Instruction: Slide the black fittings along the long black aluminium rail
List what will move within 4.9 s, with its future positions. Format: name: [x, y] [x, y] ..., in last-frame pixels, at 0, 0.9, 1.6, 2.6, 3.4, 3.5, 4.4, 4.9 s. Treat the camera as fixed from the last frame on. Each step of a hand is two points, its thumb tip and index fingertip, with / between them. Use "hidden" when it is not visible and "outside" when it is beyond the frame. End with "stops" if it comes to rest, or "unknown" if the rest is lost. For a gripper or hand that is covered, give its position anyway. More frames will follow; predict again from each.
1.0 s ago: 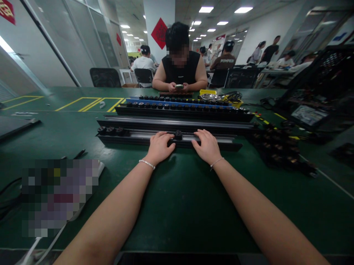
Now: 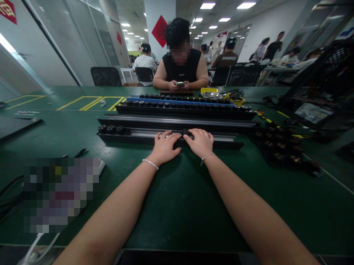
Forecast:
black plastic fitting: [186, 133] [189, 134] [191, 134] [199, 134] [205, 134] [206, 134] [211, 134] [214, 134]
left hand: [180, 148]/[181, 136] [181, 150]/[183, 136] [179, 149]/[183, 136] [178, 148]/[183, 136] [173, 142]/[181, 137] [173, 142]/[180, 137] [170, 142]/[177, 139] [169, 142]/[176, 138]
right hand: [186, 135]/[187, 132] [186, 135]/[189, 133] [189, 134]/[191, 133] [197, 135]/[200, 133] [202, 136]/[204, 134] [203, 136]/[204, 135] unknown

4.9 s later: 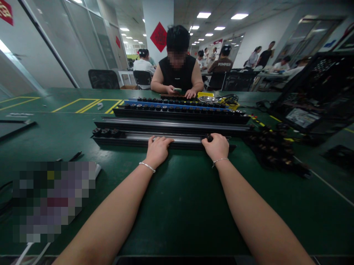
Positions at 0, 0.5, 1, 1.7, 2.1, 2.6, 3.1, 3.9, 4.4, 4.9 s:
black plastic fitting: [210, 138] [213, 138] [216, 137] [223, 137] [225, 137] [228, 137] [231, 138] [247, 139] [245, 138] [245, 136]
left hand: [166, 145]/[173, 142] [166, 145]/[173, 142] [166, 144]/[173, 141] [167, 144]/[173, 142] [166, 144]/[172, 142] [166, 144]/[173, 141] [166, 145]/[173, 142] [165, 144]/[171, 141] [165, 144]/[168, 142] [130, 132]/[121, 126]
right hand: [206, 139]/[207, 140] [210, 139]/[210, 140] [212, 140]/[213, 140] [218, 139]/[220, 139] [220, 139]/[222, 139] [224, 139]/[224, 139] [226, 139]/[227, 139] [240, 140]/[241, 140] [241, 141]/[245, 138] [241, 137]/[241, 135]

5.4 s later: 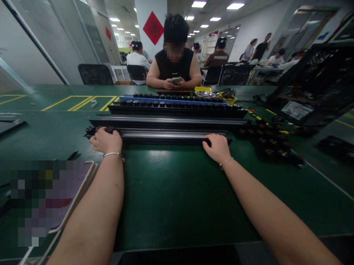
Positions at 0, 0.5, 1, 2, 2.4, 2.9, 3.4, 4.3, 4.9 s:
black plastic fitting: [110, 130] [114, 130] [118, 130] [122, 130] [125, 130] [129, 129] [133, 129] [137, 129] [141, 130]
left hand: [115, 132]/[107, 128] [118, 132]/[111, 129] [123, 131]/[114, 128] [127, 131]/[119, 129] [130, 131]/[123, 129] [133, 131]/[127, 129] [137, 131]/[130, 129] [140, 131]/[134, 129] [145, 131]/[139, 130]

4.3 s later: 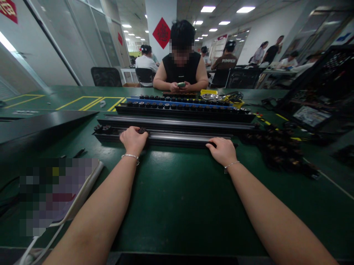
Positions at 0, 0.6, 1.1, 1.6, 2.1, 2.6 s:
black plastic fitting: [142, 130] [145, 131] [149, 131] [152, 132] [153, 131] [156, 132]
left hand: [145, 132]/[139, 130] [149, 132]/[143, 131] [152, 133]/[147, 131] [156, 133]/[150, 132] [157, 133]/[151, 131] [158, 133]/[154, 132]

